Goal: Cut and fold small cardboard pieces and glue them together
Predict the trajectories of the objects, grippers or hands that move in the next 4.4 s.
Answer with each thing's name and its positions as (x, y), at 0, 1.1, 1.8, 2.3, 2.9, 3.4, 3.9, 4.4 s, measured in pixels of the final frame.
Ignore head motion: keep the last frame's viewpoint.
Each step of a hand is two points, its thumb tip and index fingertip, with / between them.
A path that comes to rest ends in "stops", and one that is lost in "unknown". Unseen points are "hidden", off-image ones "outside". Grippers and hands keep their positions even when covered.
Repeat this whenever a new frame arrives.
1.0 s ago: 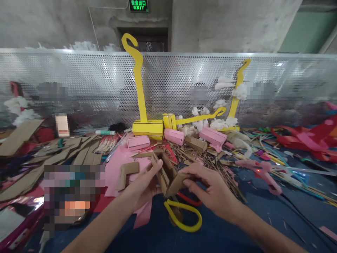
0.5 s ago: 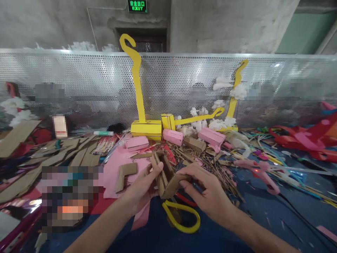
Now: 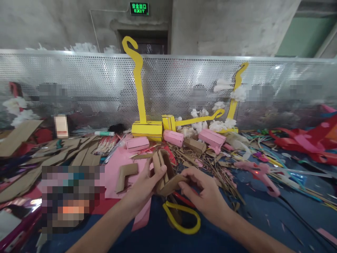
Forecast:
small open brown cardboard box: (164, 169) (165, 161) (183, 161) (174, 161) (172, 158) stops
small flat brown cardboard piece: (173, 185) (181, 170) (197, 155) (193, 156) (175, 173) (176, 169) (174, 170) (171, 169)
scissors with red and yellow handles: (175, 206) (175, 206) (175, 206) (175, 206) (175, 206) (175, 206) (172, 200) (219, 197)
left hand: (165, 165)/(158, 155) (152, 167)/(155, 150) (177, 157)/(183, 157) (164, 165)/(174, 166) (162, 172)/(173, 167) (171, 174)/(173, 171) (170, 173)/(173, 169) (169, 171)/(172, 169)
right hand: (182, 183)/(180, 181) (186, 167)/(186, 166) (203, 154)/(202, 153) (199, 155)/(198, 152) (181, 173)/(176, 169) (183, 171)/(178, 165) (185, 212)/(175, 199) (231, 204)/(221, 194)

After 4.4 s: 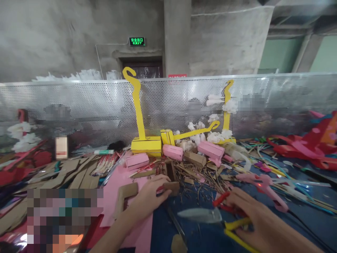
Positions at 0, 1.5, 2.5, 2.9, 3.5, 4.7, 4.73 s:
small flat brown cardboard piece: (172, 188) (158, 184) (159, 178) (170, 183) (171, 187) (174, 185) (174, 185)
scissors with red and yellow handles: (223, 216) (189, 198) (201, 176) (200, 178) (199, 179) stops
left hand: (169, 190)/(173, 187) (164, 186)/(161, 183) (160, 180)/(161, 174) (167, 182)/(175, 175) (166, 186)/(174, 183) (171, 186)/(178, 182) (172, 186)/(178, 181)
right hand: (239, 225)/(227, 213) (187, 210)/(189, 197) (194, 182)/(198, 183) (194, 181)/(196, 182) (192, 184)/(194, 183) stops

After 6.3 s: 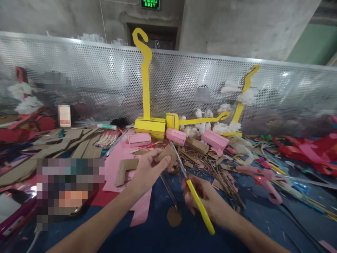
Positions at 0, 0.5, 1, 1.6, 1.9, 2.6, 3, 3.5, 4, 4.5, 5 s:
small flat brown cardboard piece: (168, 156) (167, 155) (172, 164) (169, 160) (169, 158) (171, 163) (170, 164) (167, 164) (166, 164) (167, 163) (164, 156)
scissors with red and yellow handles: (189, 182) (189, 182) (190, 185) (202, 173) (192, 180) (193, 183) (193, 183) (191, 183) (190, 185) (192, 183) (201, 175)
left hand: (171, 157)/(171, 157) (171, 157)/(170, 160) (176, 163)/(174, 173) (171, 157)/(170, 166) (171, 157)/(171, 162) (174, 163)/(173, 167) (173, 163)/(174, 166) (171, 165)/(172, 163) (167, 166)/(170, 162) (170, 164)/(171, 165) (167, 155)/(163, 147)
right hand: (182, 195)/(185, 192) (181, 200)/(187, 194) (182, 203)/(185, 191) (191, 181)/(192, 174) (186, 189)/(192, 180) (186, 189)/(200, 191) (187, 190)/(194, 183) (188, 193)/(194, 185) (188, 193)/(195, 186) (186, 191)/(203, 192) (192, 178)/(194, 165)

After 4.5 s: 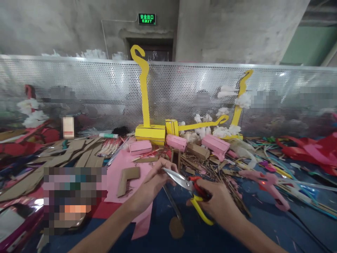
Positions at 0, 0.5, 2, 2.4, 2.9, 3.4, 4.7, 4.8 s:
small flat brown cardboard piece: (167, 171) (164, 164) (168, 169) (169, 169) (171, 173) (167, 177) (165, 167) (167, 167)
scissors with red and yellow handles: (194, 191) (202, 182) (192, 192) (193, 190) (195, 191) (195, 191) (200, 171) (198, 176)
left hand: (170, 172)/(171, 174) (166, 163)/(163, 155) (168, 165)/(164, 166) (168, 166)/(165, 168) (172, 171)/(167, 173) (176, 176)/(171, 176) (168, 167)/(163, 166) (168, 166)/(163, 165)
right hand: (188, 199)/(205, 199) (194, 185)/(195, 172) (184, 204)/(196, 199) (188, 205)/(195, 192) (186, 205)/(198, 197) (187, 206)/(193, 184) (196, 179)/(198, 173) (193, 189)/(195, 173)

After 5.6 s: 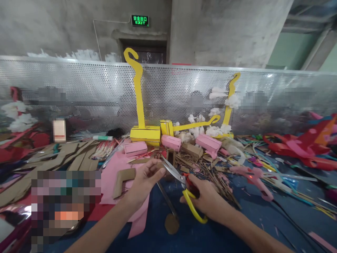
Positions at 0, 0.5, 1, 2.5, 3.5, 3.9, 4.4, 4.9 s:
right hand: (181, 198)/(191, 192) (184, 198)/(191, 189) (180, 198)/(191, 191) (181, 196)/(195, 191) (182, 193)/(195, 191) (185, 191)/(192, 186) (182, 196)/(195, 191) (185, 192)/(191, 184)

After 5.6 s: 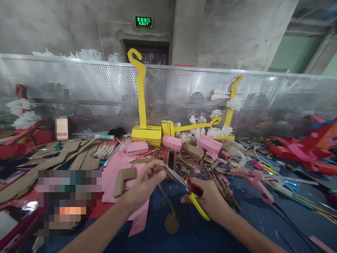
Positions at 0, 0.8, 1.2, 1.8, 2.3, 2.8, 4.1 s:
scissors with red and yellow handles: (191, 190) (189, 182) (190, 183) (191, 181) (188, 183) stops
left hand: (165, 173)/(164, 168) (166, 168)/(163, 164) (167, 169)/(164, 167) (164, 165)/(161, 163) (165, 166)/(163, 162) (164, 168)/(162, 166) (162, 166)/(160, 163)
right hand: (181, 197)/(196, 196) (187, 190)/(191, 181) (187, 191)/(196, 190) (188, 188)/(191, 176) (188, 190)/(190, 181) (187, 196)/(194, 193) (186, 192)/(190, 182)

